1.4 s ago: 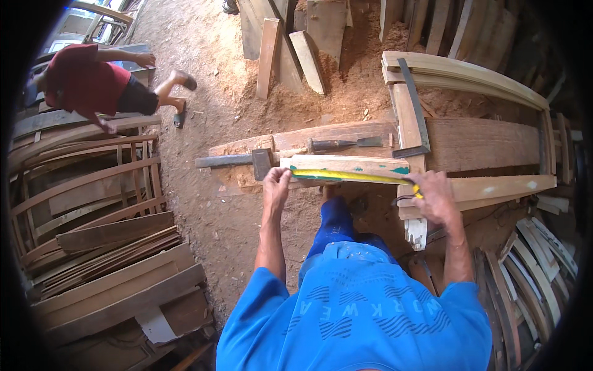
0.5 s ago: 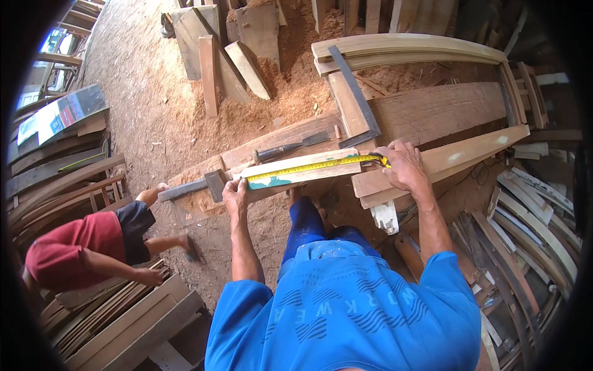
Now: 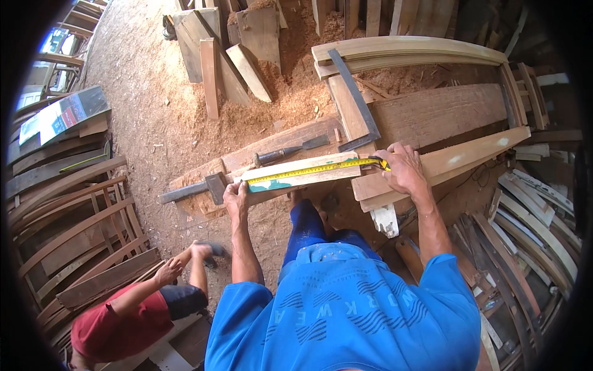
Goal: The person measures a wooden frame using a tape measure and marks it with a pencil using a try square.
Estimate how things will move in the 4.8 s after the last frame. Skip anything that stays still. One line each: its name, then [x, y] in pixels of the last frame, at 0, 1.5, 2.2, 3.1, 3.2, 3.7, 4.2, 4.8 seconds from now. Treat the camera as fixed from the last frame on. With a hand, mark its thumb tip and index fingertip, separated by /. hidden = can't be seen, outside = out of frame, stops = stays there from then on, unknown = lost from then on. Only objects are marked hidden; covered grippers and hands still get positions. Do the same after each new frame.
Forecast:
yellow tape measure: [385, 165] [385, 165] [376, 167] [390, 126] [392, 126] stops
dark pencil: hidden hidden hidden [393, 117] [400, 115] [345, 189] [338, 183] [344, 182]
left hand: [243, 182]/[241, 185] [243, 182]/[241, 186] [242, 183]/[238, 182] [268, 175]/[277, 148] [250, 166]/[276, 139] [261, 165]/[297, 132] unknown
right hand: [387, 172]/[378, 155] [387, 173]/[378, 154] [377, 177]/[369, 157] [386, 126]/[401, 115] [392, 119]/[400, 112] [322, 181]/[319, 171] [312, 177]/[310, 173] [320, 173]/[318, 170]

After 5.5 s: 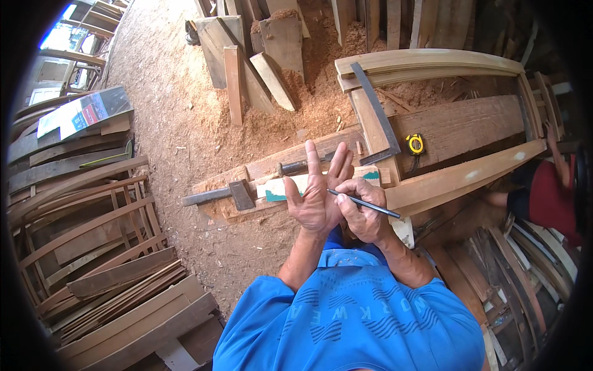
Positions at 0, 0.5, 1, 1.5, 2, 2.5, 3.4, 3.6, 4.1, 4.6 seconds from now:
yellow tape measure: [416, 145] [416, 145] [416, 145] [416, 145] [416, 145] [416, 145] [416, 144] [414, 143] [428, 137] [395, 197]
dark pencil: [364, 203] [367, 203] [364, 209] [368, 206] [366, 206] [363, 208] hidden hidden hidden [410, 202]
right hand: [342, 197]/[340, 191] [343, 195]/[342, 190] [343, 197]/[342, 194] [346, 196]/[345, 192] [343, 198]/[341, 193] [340, 201]/[339, 198] [414, 142]/[430, 130] [408, 145]/[423, 130] [419, 140]/[431, 133] [396, 201]/[394, 185]

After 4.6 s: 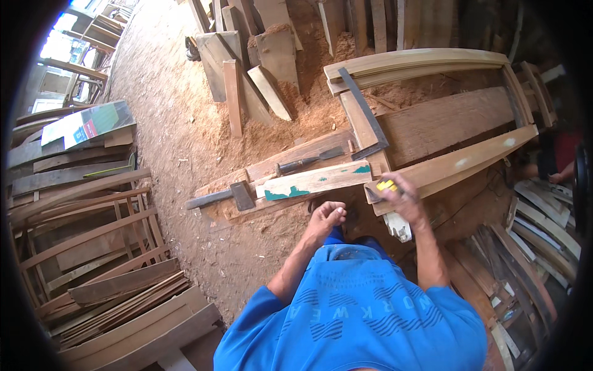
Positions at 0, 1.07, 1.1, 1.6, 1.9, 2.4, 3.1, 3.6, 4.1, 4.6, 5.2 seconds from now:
yellow tape measure: [386, 187] [376, 203] [374, 202] [373, 183] [375, 184] [365, 185] [347, 181] [392, 171] [391, 170] [387, 165] [423, 144]
dark pencil: [400, 190] [387, 215] [384, 214] [386, 193] [388, 194] [376, 195] [352, 193] [397, 184] [397, 182] [398, 182] [401, 142]
left hand: [340, 209]/[343, 205] [260, 197]/[260, 195] [258, 197]/[259, 195] [217, 210]/[246, 178] [218, 213]/[247, 182] [234, 203]/[248, 185] [273, 194]/[266, 189] [270, 195]/[265, 190] [270, 196]/[265, 191] [279, 195]/[261, 184] [326, 196]/[330, 167]
right hand: [387, 189]/[384, 175] [377, 209]/[372, 193] [374, 207]/[370, 191] [375, 188]/[371, 172] [377, 190]/[373, 174] [366, 191]/[362, 175] [346, 189]/[342, 175] [394, 178]/[387, 160] [394, 177]/[387, 160] [386, 170]/[384, 152] [399, 141]/[403, 136]

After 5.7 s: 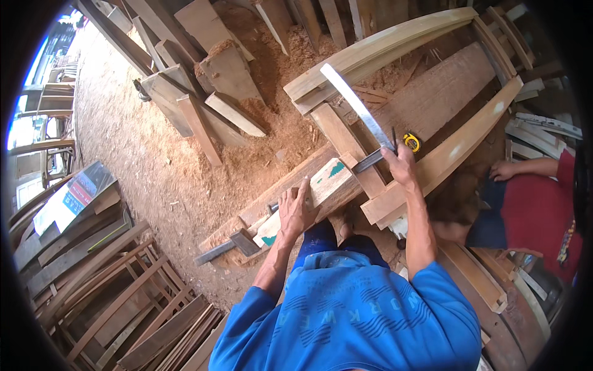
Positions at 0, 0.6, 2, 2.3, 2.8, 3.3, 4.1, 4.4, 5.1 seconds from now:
dark pencil: [394, 139] hidden [369, 139] [367, 143] [368, 143] [370, 143] [369, 143] [369, 142] [371, 136]
metal try square: [365, 116] [335, 128] [323, 121] stops
short wooden piece with green paint patches: [303, 202] [322, 175] [321, 183] stops
left hand: [318, 208]/[306, 177] [330, 184]/[318, 148] [357, 170]/[351, 142] stops
right hand: [381, 149]/[385, 151] [359, 157]/[365, 162] [359, 145]/[358, 150] [358, 152]/[359, 156] [358, 153]/[357, 154] [359, 153]/[357, 153] [359, 152]/[357, 152] [359, 151]/[357, 152] [365, 132]/[363, 129]

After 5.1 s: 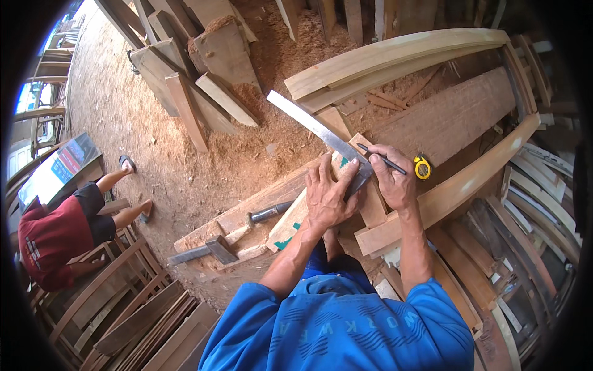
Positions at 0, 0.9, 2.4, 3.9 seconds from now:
dark pencil: [383, 160] [383, 168] [376, 152] [422, 165]
metal try square: [325, 134] [322, 132] [323, 131] [369, 139]
left hand: [353, 194]/[357, 164] [355, 195]/[357, 162] [356, 195]/[357, 163] [353, 188]/[332, 154]
right hand: [377, 155]/[374, 149] [372, 162]/[371, 158] [366, 151]/[364, 143] [413, 169]/[411, 170]

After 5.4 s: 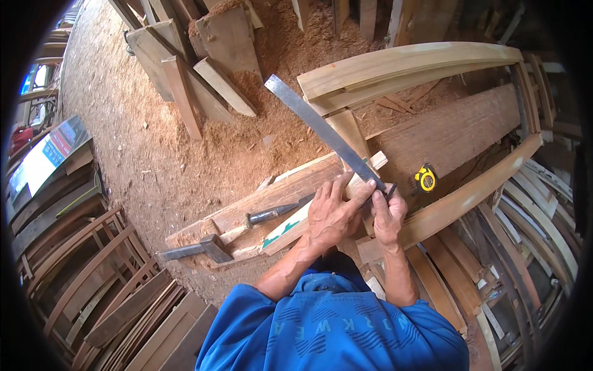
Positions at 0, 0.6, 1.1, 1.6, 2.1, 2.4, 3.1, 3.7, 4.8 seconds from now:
dark pencil: [391, 192] [391, 190] [415, 188] [411, 205] [412, 199] [423, 205] [444, 218] hidden hidden
metal try square: [334, 138] [333, 139] [333, 138] [333, 137] [332, 137] [335, 137] [430, 176] [346, 172] [363, 172]
right hand: [377, 190]/[372, 189] [378, 189]/[372, 189] [405, 187]/[400, 178] [401, 194]/[397, 186] [405, 193]/[400, 187] [377, 189]/[376, 188] [429, 211]/[430, 208] [387, 194]/[393, 179] [368, 188]/[373, 168]

